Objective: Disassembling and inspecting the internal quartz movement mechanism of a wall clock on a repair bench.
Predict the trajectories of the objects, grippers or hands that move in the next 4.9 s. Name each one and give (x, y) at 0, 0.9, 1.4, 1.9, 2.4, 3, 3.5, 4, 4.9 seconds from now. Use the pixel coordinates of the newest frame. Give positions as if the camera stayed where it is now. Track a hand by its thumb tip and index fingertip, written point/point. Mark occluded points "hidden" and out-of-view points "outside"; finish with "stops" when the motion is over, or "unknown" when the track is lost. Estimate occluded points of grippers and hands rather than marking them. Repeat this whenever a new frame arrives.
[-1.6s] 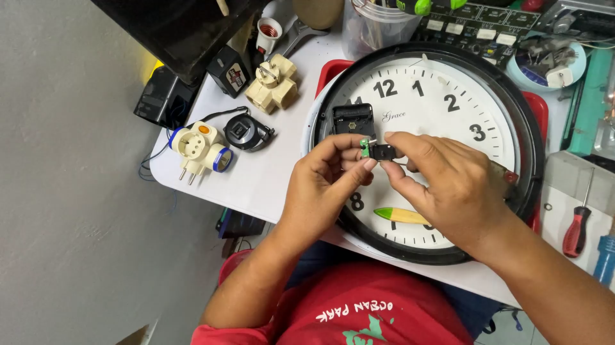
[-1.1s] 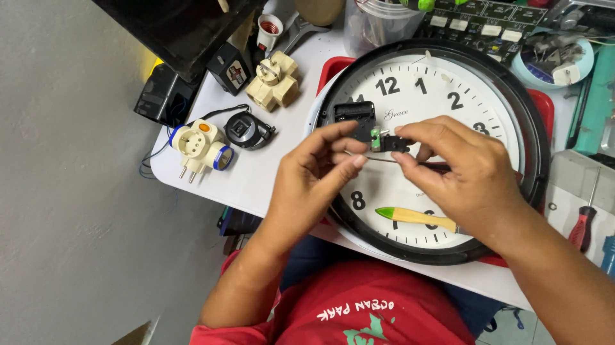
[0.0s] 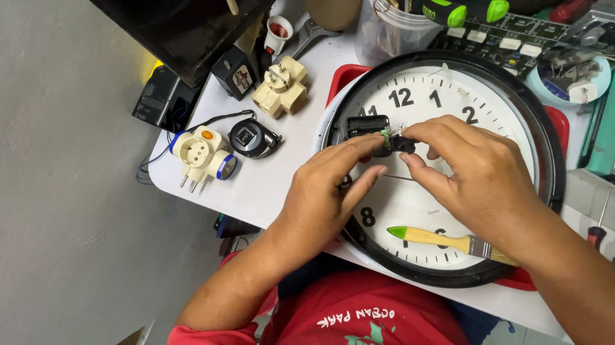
copper coil and circuit board module: (396, 143) (383, 145) stops
left hand: (383, 173)/(382, 140) (374, 156)/(378, 144) (370, 152)/(377, 150) stops
right hand: (403, 155)/(404, 139) (394, 134)/(396, 147) (395, 155)/(390, 136) (392, 155)/(388, 137) (395, 153)/(390, 137) stops

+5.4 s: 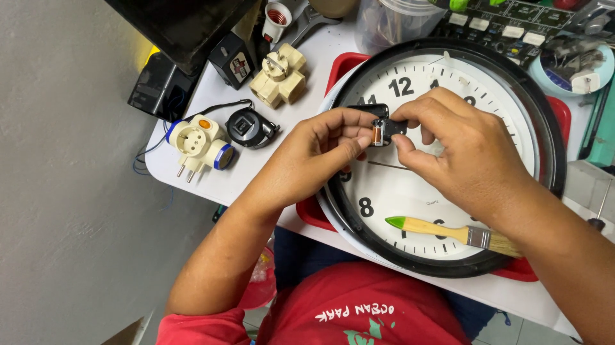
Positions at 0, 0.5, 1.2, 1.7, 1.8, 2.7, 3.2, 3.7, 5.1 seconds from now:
copper coil and circuit board module: (387, 130) (465, 112) (536, 115) (574, 116) (586, 118) (510, 121) (484, 125) hidden hidden
tiny rotor gear: hidden hidden hidden hidden hidden hidden (506, 90) (513, 109) (517, 136)
left hand: (367, 139)/(380, 124) (328, 117)/(335, 96) (311, 115)/(313, 102) (457, 158)/(454, 148) (481, 147)/(464, 147) (499, 79)/(503, 80) (501, 84)/(500, 99) (503, 96)/(504, 108) (505, 138)/(511, 143)
right hand: (399, 139)/(396, 123) (475, 126)/(480, 101) (542, 126)/(552, 103) (576, 123)/(591, 97) (590, 128)/(608, 96) (515, 132)/(516, 115) (489, 138)/(482, 117) (526, 121)/(525, 114) (517, 143)/(529, 139)

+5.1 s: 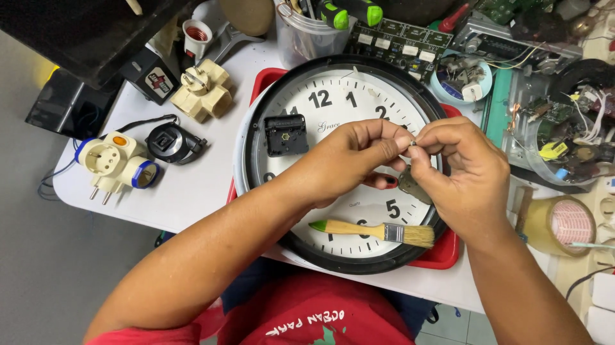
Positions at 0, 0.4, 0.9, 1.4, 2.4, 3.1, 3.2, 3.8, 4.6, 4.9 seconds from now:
left hand: (402, 143)/(410, 147) (407, 140)/(410, 151) (408, 138)/(407, 152) (408, 138)/(410, 153) (412, 139)/(413, 147) (369, 104)/(363, 106) (364, 105)/(357, 111) (359, 121)/(358, 121) (356, 111)/(353, 113) (291, 88)/(285, 84)
right hand: (413, 147)/(420, 143) (414, 147)/(422, 145) (415, 144)/(422, 144) (415, 148)/(423, 141) (420, 143)/(423, 139) (407, 141)/(400, 118) (405, 143)/(399, 119) (402, 141)/(397, 126) (405, 140)/(400, 126) (403, 137)/(397, 121)

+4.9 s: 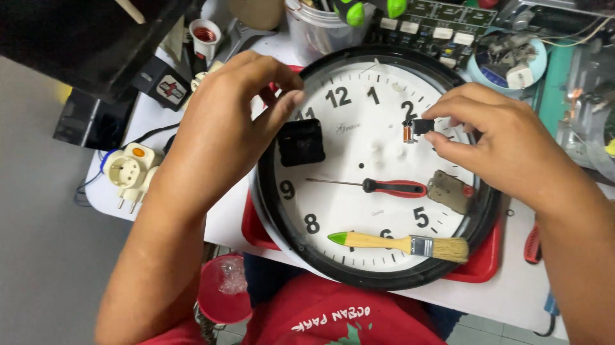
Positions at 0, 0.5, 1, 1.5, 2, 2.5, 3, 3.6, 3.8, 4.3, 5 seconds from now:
copper coil and circuit board module: (417, 129) (315, 139) (293, 146) (297, 146) (298, 151) stops
left hand: (303, 97)/(296, 92) (290, 183)/(269, 119) (296, 180)/(282, 121) (295, 176)/(281, 123) (294, 176)/(281, 125) (294, 175)/(281, 124) (294, 175)/(281, 125) (292, 177)/(281, 125) (291, 175)/(280, 121) stops
right hand: (433, 139)/(426, 121) (327, 144)/(321, 126) (306, 153)/(299, 133) (311, 150)/(301, 132) (315, 159)/(306, 137) (313, 158)/(305, 136) (311, 157)/(304, 138) (320, 151)/(314, 122) (327, 183)/(322, 115) (320, 176)/(309, 125) (319, 177)/(310, 135)

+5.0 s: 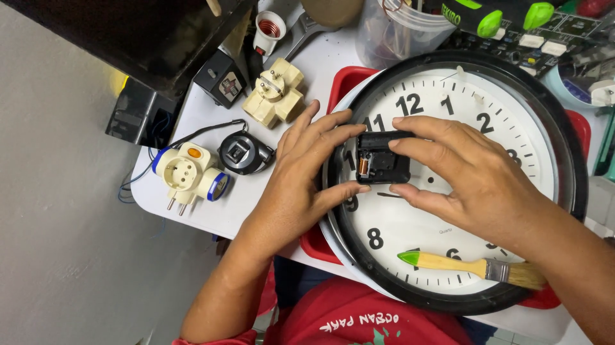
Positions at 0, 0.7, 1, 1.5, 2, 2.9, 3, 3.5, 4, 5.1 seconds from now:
copper coil and circuit board module: (375, 163) (377, 168) (377, 168) (378, 166) (380, 169) (378, 168) (380, 165) (384, 158) (385, 156) (380, 172)
black clock movement housing: (382, 157) (385, 161) (385, 160) (385, 160) (386, 162) (383, 164) (384, 166) (387, 172) (389, 174) (384, 169)
left hand: (366, 189)/(360, 129) (369, 195)/(363, 133) (370, 196)/(362, 134) (372, 194)/(361, 134) (373, 195)/(366, 136) (372, 200)/(362, 142) (372, 200)/(364, 145) (375, 201)/(366, 152) (378, 204)/(368, 154) (376, 199)/(362, 156)
right hand: (394, 190)/(395, 147) (392, 179)/(391, 151) (390, 177)/(385, 155) (391, 175)/(392, 153) (392, 178)/(397, 159) (393, 167)/(395, 162) (395, 166)/(393, 161) (405, 162)/(398, 161) (409, 156)/(405, 157) (399, 178)/(397, 171)

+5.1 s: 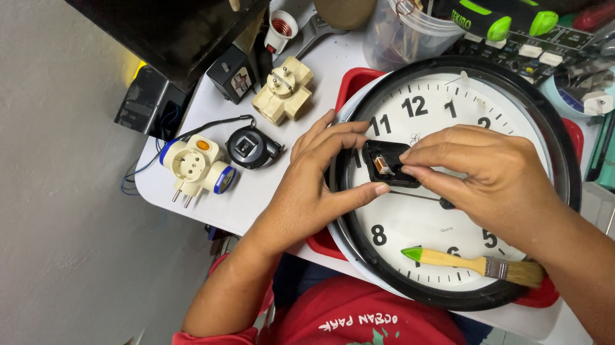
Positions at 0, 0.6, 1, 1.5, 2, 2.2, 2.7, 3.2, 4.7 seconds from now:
black clock movement housing: (391, 163) (397, 165) (404, 170) (404, 160) (399, 163) (397, 163) (394, 157) (393, 160) (395, 164)
left hand: (382, 191)/(369, 150) (383, 202)/(376, 139) (383, 204)/(384, 139) (379, 181)/(379, 164) (383, 171)/(368, 172) (382, 169)/(368, 170) (381, 164)/(371, 165) (386, 166)/(380, 159) (394, 205)/(379, 150)
right hand: (405, 172)/(404, 165) (419, 172)/(408, 156) (431, 160)/(410, 134) (424, 161)/(413, 139) (416, 170)/(407, 144) (412, 181)/(406, 141) (393, 191)/(401, 132) (391, 188)/(400, 131) (400, 172)/(403, 156)

